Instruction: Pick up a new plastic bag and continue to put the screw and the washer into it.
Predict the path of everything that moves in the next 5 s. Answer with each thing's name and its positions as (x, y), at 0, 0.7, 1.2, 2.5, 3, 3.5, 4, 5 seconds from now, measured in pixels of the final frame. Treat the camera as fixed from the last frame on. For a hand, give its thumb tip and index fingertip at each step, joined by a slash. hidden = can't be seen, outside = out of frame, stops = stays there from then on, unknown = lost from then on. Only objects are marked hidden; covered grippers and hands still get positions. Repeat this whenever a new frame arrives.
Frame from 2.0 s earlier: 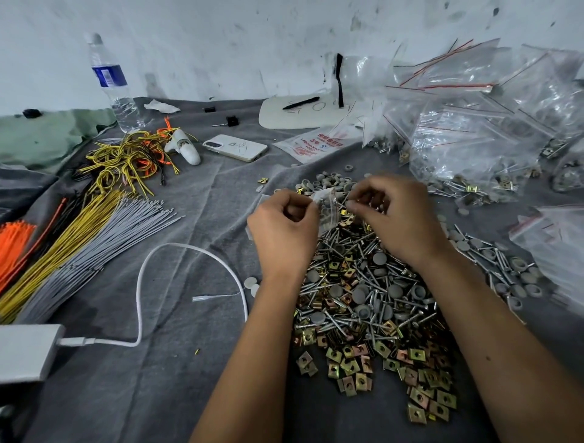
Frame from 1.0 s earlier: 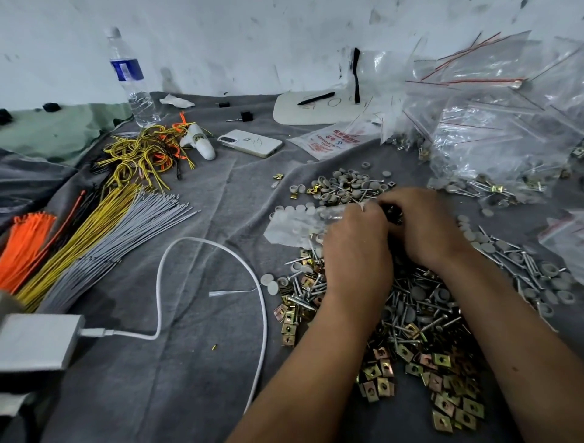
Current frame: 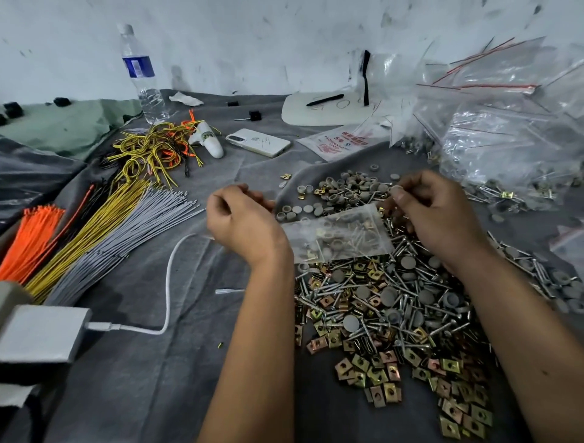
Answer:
small clear zip bag: (336, 236) (287, 238) (353, 205) (323, 188) (339, 205) (332, 188) (354, 210) (337, 196)
left hand: (235, 197)/(246, 194) (362, 214)/(352, 215) (337, 190)/(339, 195) (316, 181)/(316, 184) (327, 187)/(329, 196) (316, 183)/(317, 190) (347, 203)/(347, 208) (325, 193)/(331, 199)
right hand: (395, 190)/(395, 193) (381, 193)/(381, 195) (374, 211)/(372, 194) (368, 207)/(372, 197) (352, 220)/(351, 200) (353, 255)/(350, 244) (367, 203)/(372, 194) (363, 232)/(356, 224)

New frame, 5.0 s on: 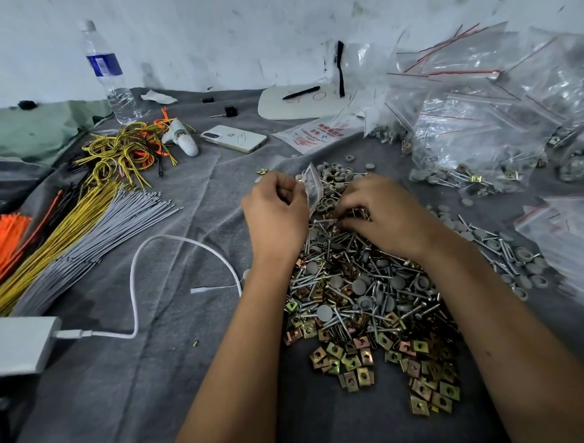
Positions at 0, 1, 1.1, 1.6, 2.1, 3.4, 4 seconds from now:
small clear zip bag: (310, 188) (325, 193) (322, 192) (319, 191) (331, 204) (277, 169) (335, 202)
left hand: (297, 186)/(301, 191) (312, 188)/(314, 193) (307, 185)/(311, 190) (304, 182)/(306, 190) (323, 191)/(323, 197) (257, 169)/(263, 174) (326, 193)/(327, 199)
right hand: (337, 223)/(329, 215) (346, 197)/(345, 184) (340, 223)/(332, 212) (338, 212)/(336, 205) (335, 203)/(339, 190) (343, 238)/(348, 235) (338, 204)/(333, 189)

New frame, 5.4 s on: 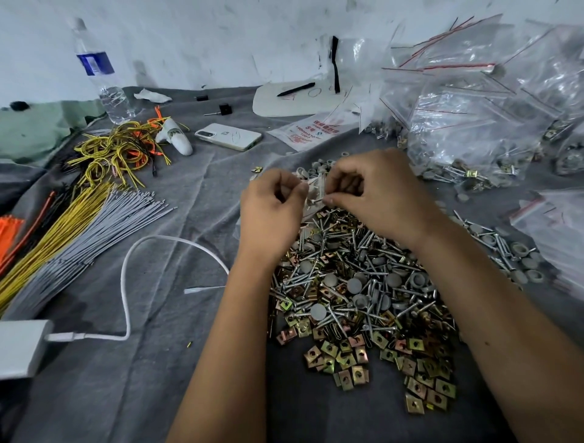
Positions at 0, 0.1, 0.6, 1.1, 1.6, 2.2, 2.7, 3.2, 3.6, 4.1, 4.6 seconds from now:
small clear zip bag: (312, 196) (304, 191) (222, 170) (213, 167) (256, 166) (315, 205) (258, 185) (261, 185) (313, 205) (314, 209) (309, 194)
left hand: (301, 185)/(301, 193) (294, 181)/(296, 189) (194, 161)/(198, 165) (190, 168)/(196, 174) (236, 165)/(240, 171) (309, 191)/(309, 196) (236, 168)/(241, 174) (240, 170)/(245, 177) (304, 189)/(305, 195) (309, 189)/(309, 196) (293, 180)/(296, 189)
right hand: (324, 202)/(326, 194) (311, 195)/(310, 185) (292, 219)/(282, 214) (290, 258)/(279, 248) (313, 213)/(307, 215) (316, 192)/(341, 215) (293, 269)/(283, 266) (292, 276)/(289, 270) (318, 195)/(307, 183) (316, 214)/(322, 202) (328, 258)/(316, 244)

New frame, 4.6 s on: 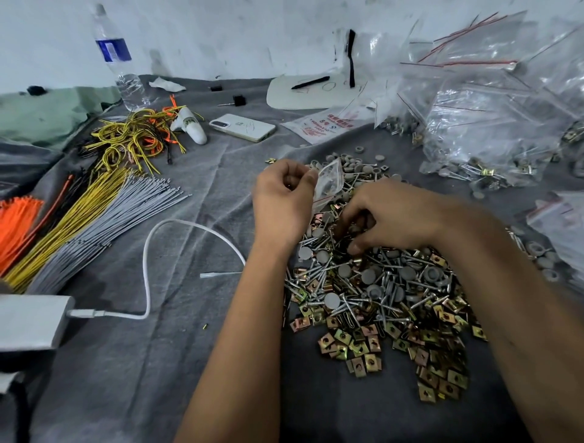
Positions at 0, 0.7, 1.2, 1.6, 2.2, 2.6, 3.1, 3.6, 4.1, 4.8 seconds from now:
small clear zip bag: (326, 185) (332, 190) (315, 179) (317, 180) (341, 199) (341, 196) (324, 170) (328, 176) (337, 185) (336, 184)
left hand: (310, 172)/(313, 180) (319, 177)/(320, 184) (294, 171)/(308, 165) (295, 173)/(308, 169) (331, 190)/(331, 193) (331, 188)/(334, 193) (309, 173)/(315, 176) (312, 175)/(318, 178) (321, 181)/(327, 185) (321, 179)/(329, 182)
right hand: (342, 250)/(330, 236) (364, 187)/(351, 177) (367, 195)/(362, 181) (347, 222)/(343, 209) (370, 179)/(367, 170) (343, 204)/(350, 190) (360, 222)/(363, 210) (361, 221)/(361, 205) (369, 181)/(369, 165) (360, 194)/(355, 180)

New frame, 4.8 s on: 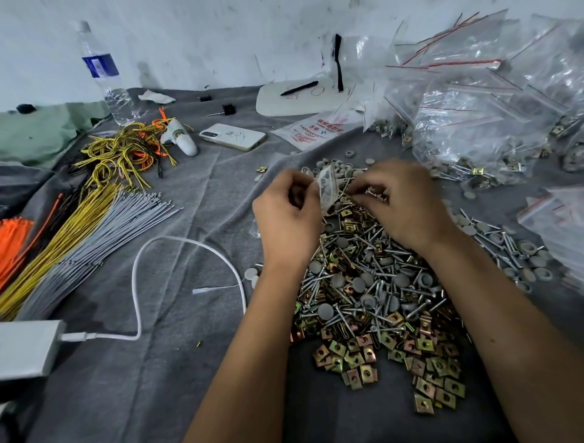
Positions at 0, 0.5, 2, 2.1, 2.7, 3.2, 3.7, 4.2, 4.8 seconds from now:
small clear zip bag: (326, 192) (326, 190) (309, 184) (309, 183) (316, 188) (265, 210) (312, 179) (338, 154) (366, 158)
thin silver screw: hidden hidden (366, 163) (364, 167) (356, 182) hidden hidden hidden hidden
left hand: (310, 187)/(318, 190) (311, 185)/(317, 188) (293, 181)/(300, 184) (293, 181)/(299, 184) (300, 183)/(306, 184) (316, 181)/(318, 186) (309, 170)/(306, 175) (243, 169)/(280, 174) (345, 207)/(351, 197)
right hand: (351, 200)/(345, 186) (346, 216)/(342, 206) (358, 172)/(358, 175) (355, 178)/(356, 181) (354, 194)/(346, 183) (326, 183)/(322, 185) (325, 232)/(332, 205) (355, 135)/(343, 141) (385, 135)/(368, 129)

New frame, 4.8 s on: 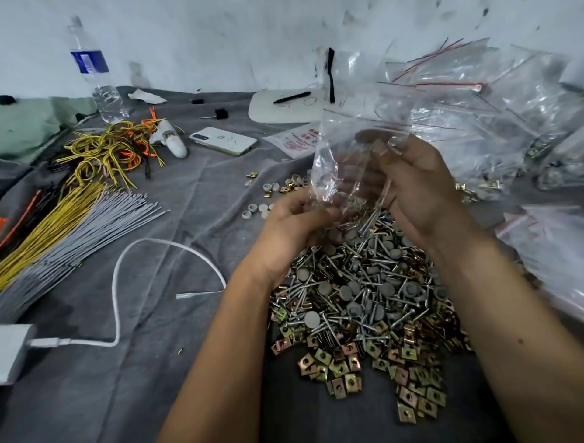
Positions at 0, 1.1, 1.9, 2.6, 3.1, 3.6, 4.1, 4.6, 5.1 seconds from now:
small clear zip bag: (356, 169) (327, 196) (332, 225) (332, 226) (332, 226) (331, 213) (335, 225) stops
left hand: (334, 216)/(340, 206) (299, 180)/(307, 188) (321, 206)/(319, 208) (323, 204)/(321, 204) (329, 206)/(323, 204) (309, 195)/(305, 194) (326, 202)/(326, 205) (321, 199)/(320, 198) (329, 204)/(324, 201)
right hand: (375, 148)/(359, 141) (359, 156)/(347, 156) (331, 201)/(332, 197) (340, 200)/(339, 196) (339, 202)/(338, 196) (357, 183)/(357, 176) (340, 202)/(341, 194) (341, 199)/(342, 190) (343, 198)/(345, 189)

